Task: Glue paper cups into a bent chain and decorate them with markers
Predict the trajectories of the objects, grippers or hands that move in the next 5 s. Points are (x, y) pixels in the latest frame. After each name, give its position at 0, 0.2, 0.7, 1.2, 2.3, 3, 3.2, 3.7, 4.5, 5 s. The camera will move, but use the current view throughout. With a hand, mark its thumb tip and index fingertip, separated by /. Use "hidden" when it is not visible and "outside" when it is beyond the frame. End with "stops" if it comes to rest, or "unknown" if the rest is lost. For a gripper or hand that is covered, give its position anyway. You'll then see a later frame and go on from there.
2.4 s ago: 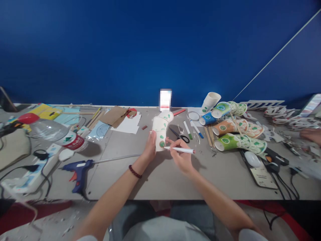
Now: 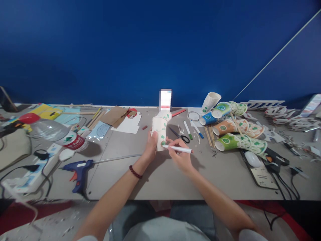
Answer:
left hand: (155, 130)/(159, 129) (156, 129)/(160, 129) (155, 129)/(161, 129) (156, 130)/(160, 129) (154, 129)/(163, 132) (152, 128)/(165, 132) (152, 128)/(165, 133) (153, 128)/(164, 133) (153, 128)/(163, 131) (153, 128)/(162, 131)

